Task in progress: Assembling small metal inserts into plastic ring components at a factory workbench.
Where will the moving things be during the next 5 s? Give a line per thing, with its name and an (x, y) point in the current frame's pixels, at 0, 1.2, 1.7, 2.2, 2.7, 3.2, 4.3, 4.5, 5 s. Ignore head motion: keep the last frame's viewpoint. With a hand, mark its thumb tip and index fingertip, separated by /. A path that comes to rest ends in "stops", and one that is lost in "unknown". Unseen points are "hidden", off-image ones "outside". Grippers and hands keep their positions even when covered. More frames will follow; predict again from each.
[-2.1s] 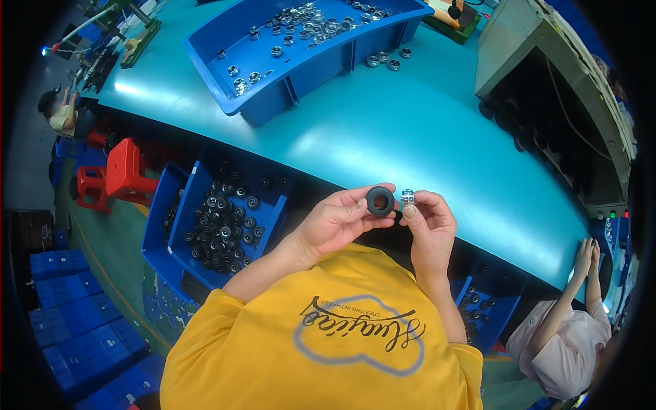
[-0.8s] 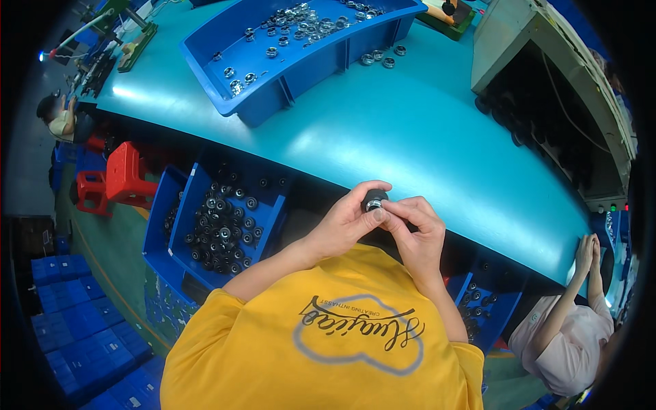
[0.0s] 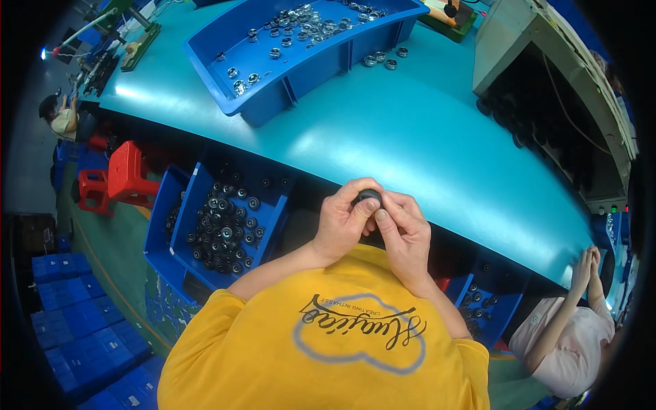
black plastic ring: (368, 199) (382, 202) (380, 202) hidden hidden hidden hidden hidden hidden
shiny metal insert: (369, 203) (382, 203) (382, 203) hidden hidden hidden hidden hidden hidden
black plastic ring: hidden hidden hidden (522, 143) (414, 187) (395, 202) (395, 204) (393, 204) (399, 202)
left hand: (376, 204)/(379, 189) (389, 220)/(393, 181) (381, 222)/(382, 191) (243, 217)/(237, 197) (391, 209)/(403, 183) (385, 201)/(406, 184) (386, 209)/(402, 185) (388, 214)/(401, 189) (398, 230)/(396, 187)
right hand: (378, 213)/(375, 197) (398, 198)/(389, 190) (392, 198)/(385, 191) (513, 142)/(524, 142) (415, 203)/(428, 188) (390, 222)/(414, 189) (392, 223)/(414, 189) (388, 225)/(409, 190) (397, 221)/(399, 186)

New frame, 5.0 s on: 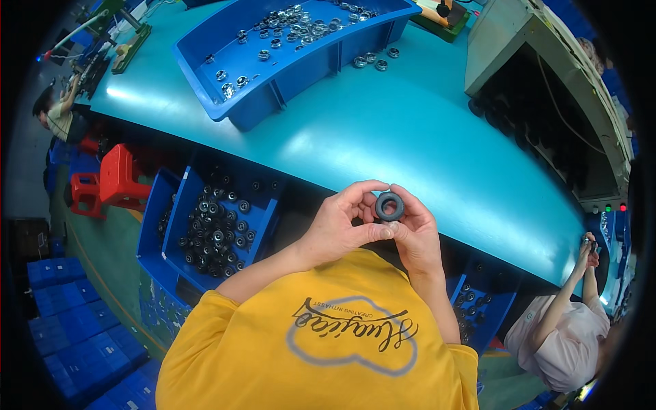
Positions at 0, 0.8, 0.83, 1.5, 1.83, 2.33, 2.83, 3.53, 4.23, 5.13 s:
black plastic ring: (390, 206) (388, 206) (388, 205) (388, 202) (388, 201) (350, 189) (333, 191) (364, 198) (372, 203) (364, 204)
shiny metal insert: (381, 65) (381, 65) (381, 65) (381, 65) (381, 65) (381, 65) (385, 71) (398, 199) (373, 208) (364, 207)
left hand: (389, 234)/(386, 191) (387, 232)/(385, 194) (387, 231)/(385, 193) (386, 228)/(384, 192) (387, 228)/(385, 192) (347, 186)/(354, 180) (313, 182)/(340, 180) (344, 189)/(372, 181) (360, 202)/(381, 189) (367, 211)/(372, 194)
right hand: (387, 226)/(389, 189) (383, 226)/(388, 186) (383, 226)/(388, 186) (383, 221)/(386, 186) (383, 221)/(386, 185) (372, 184)/(365, 149) (380, 79)/(391, 68) (392, 213)/(397, 190) (375, 219)/(382, 203) (371, 218)/(374, 198)

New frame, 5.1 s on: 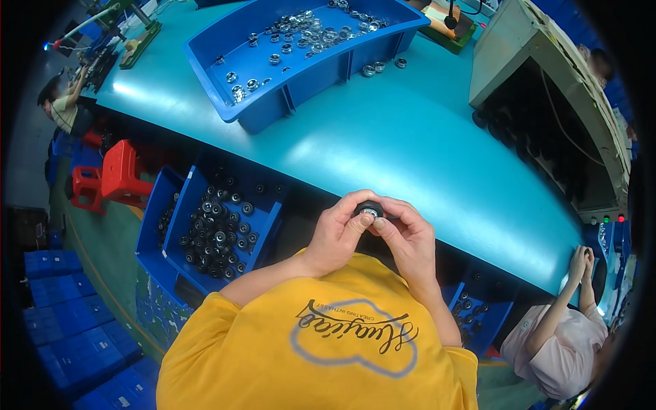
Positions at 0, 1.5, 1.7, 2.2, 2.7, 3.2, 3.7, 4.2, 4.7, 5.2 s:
black plastic ring: (369, 210) (384, 206) (383, 208) (382, 209) (381, 207) (375, 210) (379, 207) (376, 206) (377, 206) (368, 208)
shiny metal insert: (369, 213) (384, 205) (384, 209) (383, 210) (383, 209) (376, 212) (380, 207) (378, 206) (379, 207) (365, 209)
left hand: (372, 217)/(377, 201) (383, 226)/(391, 186) (383, 227)/(391, 192) (386, 228)/(392, 196) (383, 223)/(389, 195) (378, 214)/(385, 198) (381, 229)/(386, 193) (380, 225)/(384, 191) (380, 227)/(381, 191) (376, 222)/(371, 196)
right hand: (375, 224)/(379, 205) (386, 210)/(388, 198) (383, 213)/(387, 202) (382, 210)/(388, 203) (384, 206)/(383, 199) (393, 210)/(384, 202) (399, 205)/(385, 199) (393, 207)/(383, 199) (394, 207)/(383, 198) (388, 210)/(372, 204)

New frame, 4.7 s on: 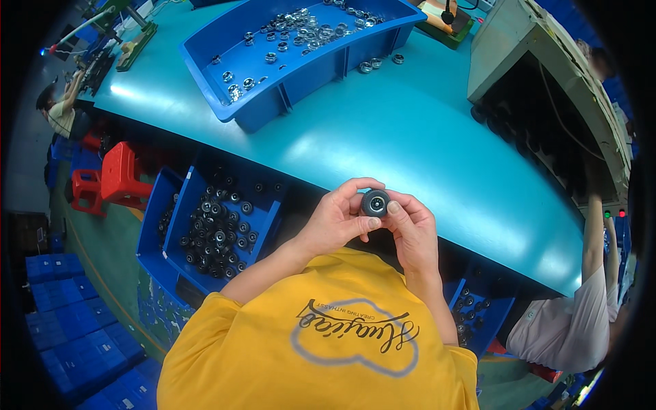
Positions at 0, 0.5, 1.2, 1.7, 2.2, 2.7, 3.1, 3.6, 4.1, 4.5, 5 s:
black plastic ring: (375, 203) (366, 206) (366, 205) (370, 208) (369, 206) (213, 226) hidden hidden hidden hidden hidden
shiny metal insert: (377, 204) (364, 206) (367, 205) (372, 209) (371, 206) hidden hidden hidden hidden hidden hidden
black plastic ring: hidden hidden hidden hidden hidden (503, 139) (461, 141) (387, 203) (387, 204) (385, 202) (376, 202)
left hand: (379, 224)/(380, 187) (375, 219)/(369, 193) (368, 218)/(365, 193) (370, 220)/(367, 195) (368, 218)/(362, 192) (216, 237)/(209, 217) (354, 216)/(362, 193) (370, 193)/(398, 188) (371, 197)/(396, 187) (374, 201)/(388, 184) (386, 220)/(376, 189)
right hand: (393, 204)/(381, 194) (386, 207)/(371, 201) (378, 212)/(367, 205) (379, 212)/(371, 207) (382, 210)/(372, 207) (492, 142)/(498, 136) (459, 156)/(464, 147) (385, 224)/(405, 198) (386, 224)/(406, 195) (384, 221)/(401, 191) (382, 222)/(388, 189)

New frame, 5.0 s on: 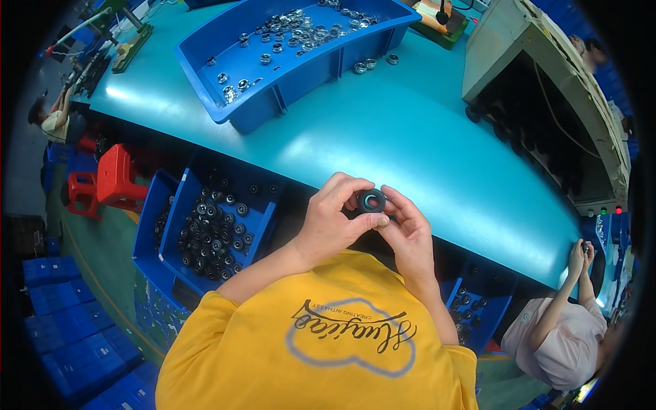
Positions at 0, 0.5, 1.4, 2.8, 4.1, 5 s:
black plastic ring: (371, 202) (373, 204) (354, 188) (372, 200) stops
shiny metal insert: (360, 67) (360, 67) (360, 67) (395, 211) stops
left hand: (381, 220)/(371, 189) (385, 226)/(373, 190) (362, 201)/(355, 178) (354, 184)/(384, 191) (352, 192)/(379, 184) (352, 195)/(374, 180)
right hand: (377, 223)/(383, 189) (384, 216)/(380, 191) (379, 172)/(373, 162) (383, 226)/(398, 203) (391, 221)/(402, 200) (386, 222)/(403, 205)

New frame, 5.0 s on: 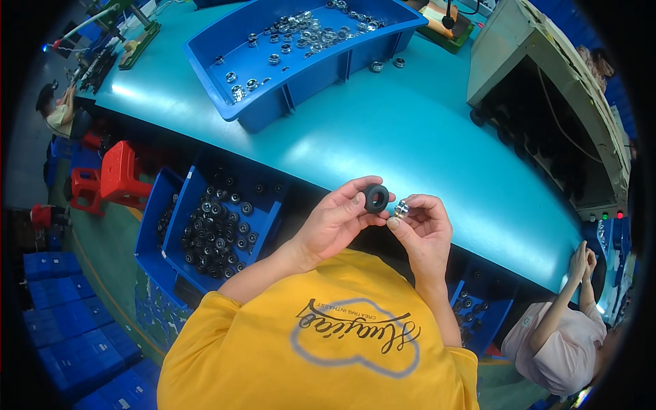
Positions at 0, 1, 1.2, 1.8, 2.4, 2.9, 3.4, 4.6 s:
black plastic ring: (375, 198) (375, 199) (378, 200) (367, 204) (368, 204) (368, 202) (368, 202) (355, 187)
shiny metal insert: (401, 210) (395, 206) (392, 204) (388, 211) (387, 213) (389, 214) (389, 213) (396, 208)
left hand: (358, 194)/(379, 181) (357, 190)/(381, 186) (358, 189)/(384, 189) (354, 182)/(377, 202) (349, 180)/(381, 193) (345, 179)/(379, 194) (346, 179)/(380, 194) (331, 163)/(367, 176)
right hand: (391, 222)/(408, 205) (384, 220)/(400, 203) (380, 220)/(400, 201) (375, 226)/(390, 207) (375, 223)/(390, 207) (374, 225)/(390, 209) (376, 223)/(390, 207) (386, 220)/(398, 200)

